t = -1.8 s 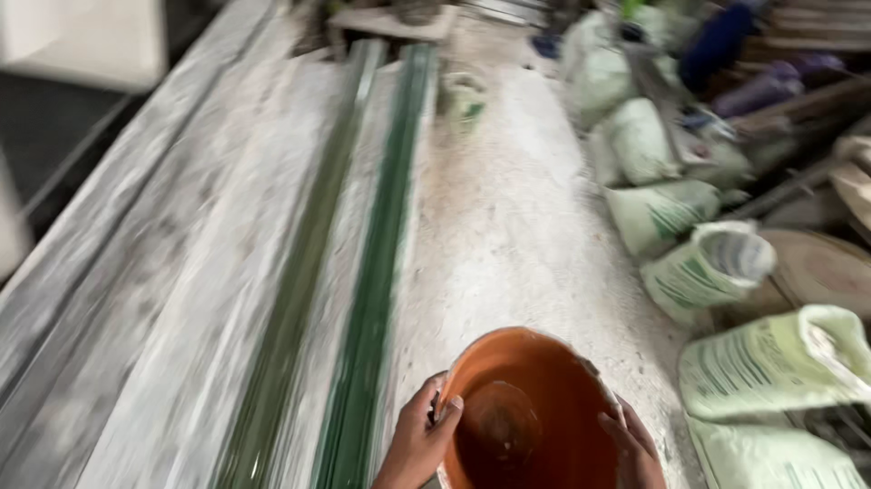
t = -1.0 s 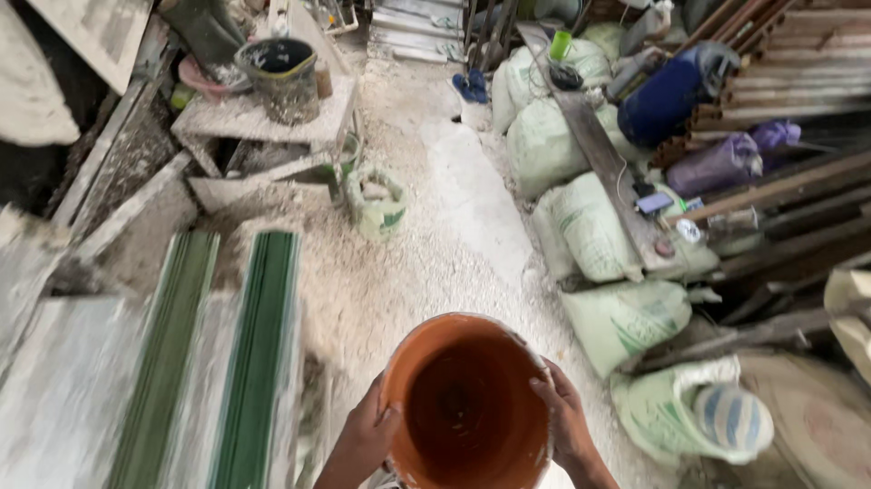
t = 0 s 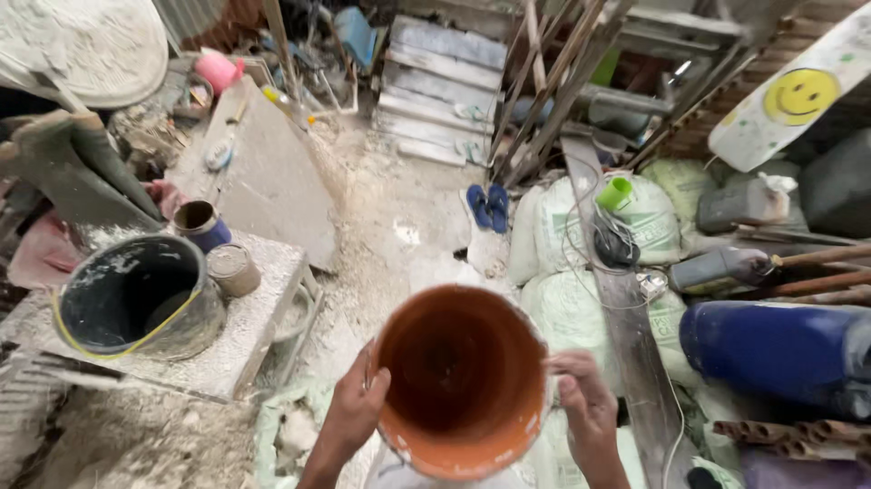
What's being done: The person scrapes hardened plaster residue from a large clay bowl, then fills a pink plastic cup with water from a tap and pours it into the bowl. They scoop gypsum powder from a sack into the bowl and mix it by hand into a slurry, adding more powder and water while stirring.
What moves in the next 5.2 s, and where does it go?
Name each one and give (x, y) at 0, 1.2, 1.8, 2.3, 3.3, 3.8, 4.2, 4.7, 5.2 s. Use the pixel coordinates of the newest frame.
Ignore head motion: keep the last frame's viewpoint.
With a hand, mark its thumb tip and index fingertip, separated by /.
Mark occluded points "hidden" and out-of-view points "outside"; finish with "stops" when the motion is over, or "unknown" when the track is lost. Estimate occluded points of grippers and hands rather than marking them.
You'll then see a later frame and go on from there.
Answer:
large orange clay bowl: (460, 382) outside outside outside (357, 189) (341, 99) stops
pink plastic cup with handle: (215, 69) (215, 69) (215, 69) (215, 69) (215, 69) (215, 69) (200, 69) (325, 137) (306, 116)
left hand: (383, 369)/(378, 335) (381, 34)/(366, 33) outside outside/(370, 2) (366, 190)/(374, 204) (250, 87)/(240, 80) (220, 100)/(205, 90) (340, 143)/(336, 151) (319, 125)/(327, 131)
right hand: (557, 382)/(549, 364) outside outside outside (338, 128)/(334, 142) (312, 75)/(305, 80) (316, 93)/(307, 95) (300, 99)/(296, 100) (297, 91)/(294, 96)

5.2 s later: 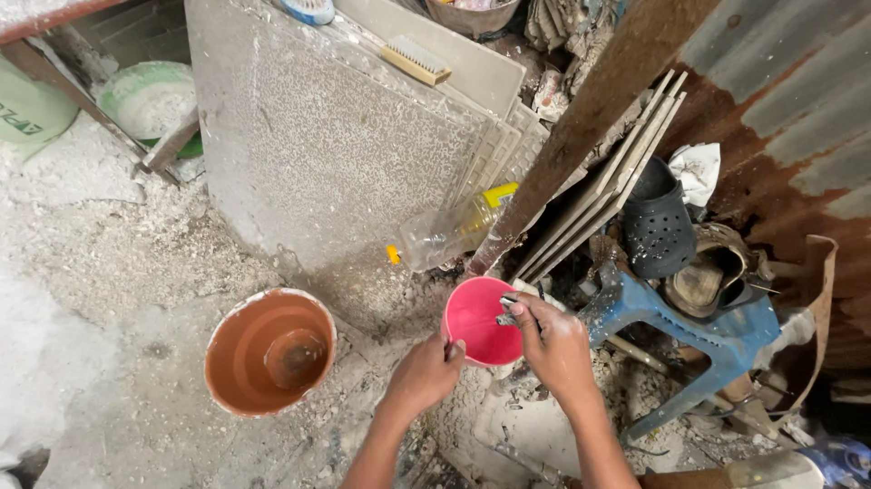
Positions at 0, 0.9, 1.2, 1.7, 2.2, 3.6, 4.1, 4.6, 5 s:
left hand: (461, 348)/(452, 364) (457, 351)/(448, 366) (461, 350)/(451, 368) (455, 350)/(445, 370) stops
right hand: (513, 303)/(512, 294) (540, 321)/(522, 301) stops

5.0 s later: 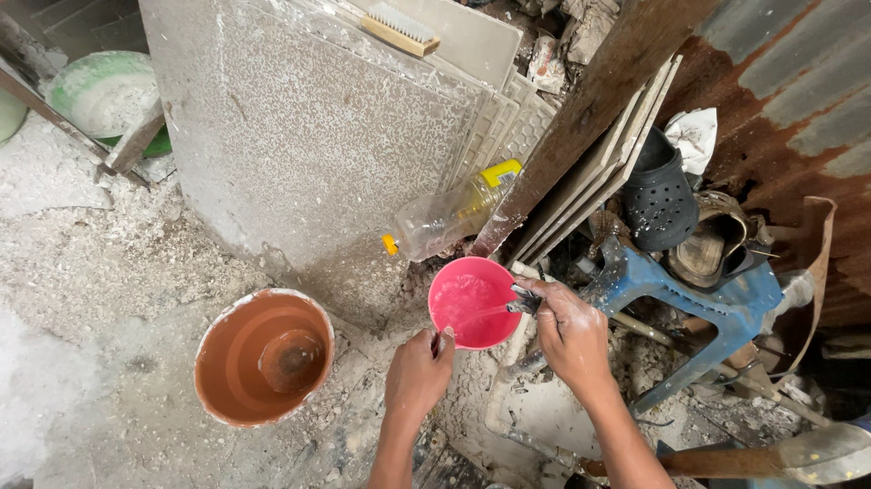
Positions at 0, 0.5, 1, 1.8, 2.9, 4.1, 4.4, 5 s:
pink plastic cup with handle: (474, 303) (473, 305) (482, 311) (482, 310) (487, 314) (472, 316) stops

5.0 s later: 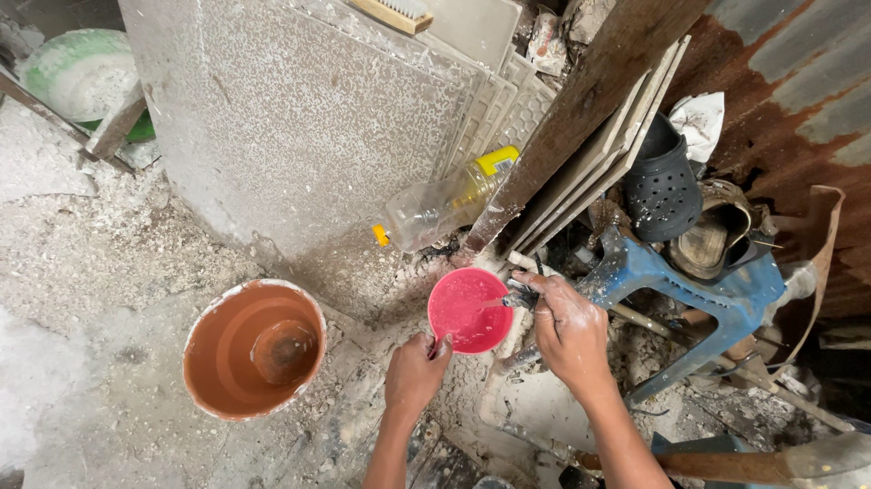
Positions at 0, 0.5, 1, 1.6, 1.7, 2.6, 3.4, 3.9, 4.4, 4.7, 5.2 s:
pink plastic cup with handle: (470, 310) (465, 309) (464, 313) (458, 313) (458, 314) (454, 319) (452, 322) (454, 321) (450, 324) (398, 329) (227, 379)
small dark tap handle: (524, 293) (525, 293) (519, 293) (518, 294) (516, 294) (516, 297) (508, 298) stops
left hand: (448, 340)/(436, 362) (442, 341)/(430, 362) (439, 344)/(428, 362) (436, 346)/(425, 361) (435, 347)/(424, 361) (434, 351)/(423, 364) (429, 353)/(421, 369) (432, 354)/(421, 369) (425, 357)/(416, 372) (373, 365)/(364, 386) (248, 426)/(231, 444)
right hand: (547, 300)/(522, 274) (548, 301)/(522, 276) (548, 302)/(522, 277) (550, 302)/(522, 279) (549, 304)/(523, 280) (548, 308)/(522, 284) (545, 308)/(517, 285) (550, 312)/(520, 302) (559, 326)/(546, 337) (507, 397)/(510, 385) (302, 372)/(307, 368)

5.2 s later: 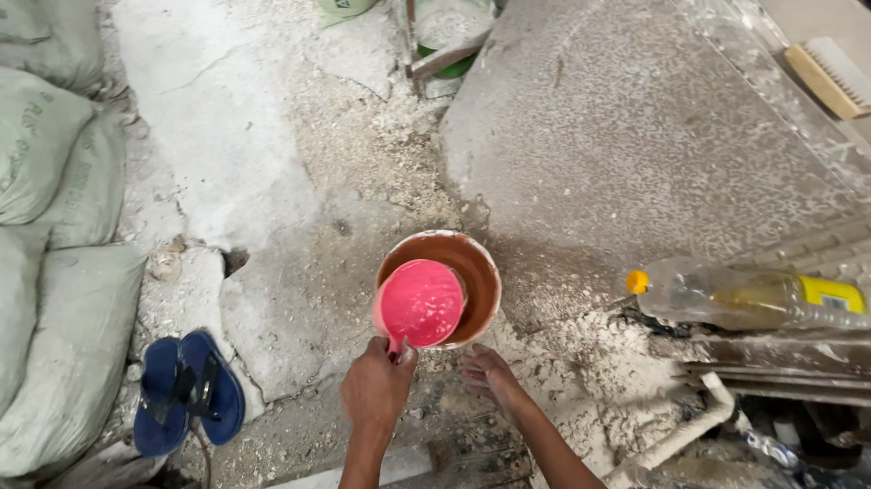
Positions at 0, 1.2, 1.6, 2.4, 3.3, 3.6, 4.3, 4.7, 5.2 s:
pink plastic cup with handle: (419, 303) (403, 273) (553, 333) (675, 408) (658, 395) (654, 394) (640, 383) (632, 382) (629, 383)
small dark tap handle: (821, 472) (821, 472) (821, 472) (820, 456) (815, 452) (805, 449) (797, 446) (790, 444) (788, 442)
left hand: (413, 349)/(391, 352) (405, 333)/(398, 321) (521, 364)/(510, 351) (628, 438)/(607, 431) (616, 414)/(595, 420) (614, 412)/(594, 416) (597, 399)/(583, 415) (590, 402)/(576, 417) (589, 402)/(574, 416)
right hand: (468, 338)/(465, 335) (501, 362)/(498, 353) outside (787, 434)/(793, 416) (816, 448)/(805, 413) (812, 454)/(789, 416) stops

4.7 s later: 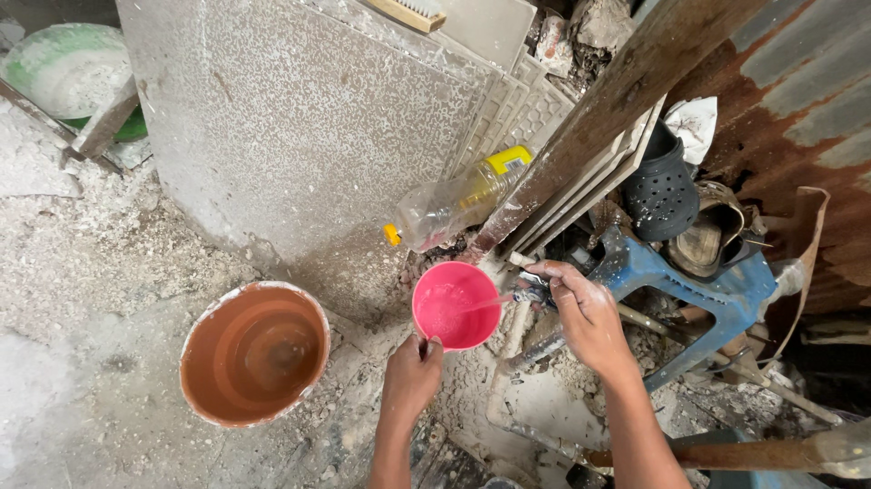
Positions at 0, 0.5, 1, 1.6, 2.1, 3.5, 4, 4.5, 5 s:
pink plastic cup with handle: (456, 306) (453, 308) (453, 309) (454, 312) (452, 314) (353, 323) (167, 383) (210, 352) (334, 32)
left hand: (437, 345)/(437, 363) (436, 346)/(434, 364) (435, 345)/(430, 362) (439, 353)/(429, 367) (438, 354)/(430, 368) (346, 372)/(336, 387) (210, 415)/(198, 424) (247, 408)/(233, 396) (320, 179)/(324, 135)
right hand: (558, 280)/(534, 268) (558, 279)/(534, 265) (555, 278)/(533, 263) (560, 280)/(536, 264) (559, 281)/(534, 268) (455, 385)/(443, 386) (315, 394)/(290, 378) (382, 345)/(365, 335) (479, 354)/(463, 341)

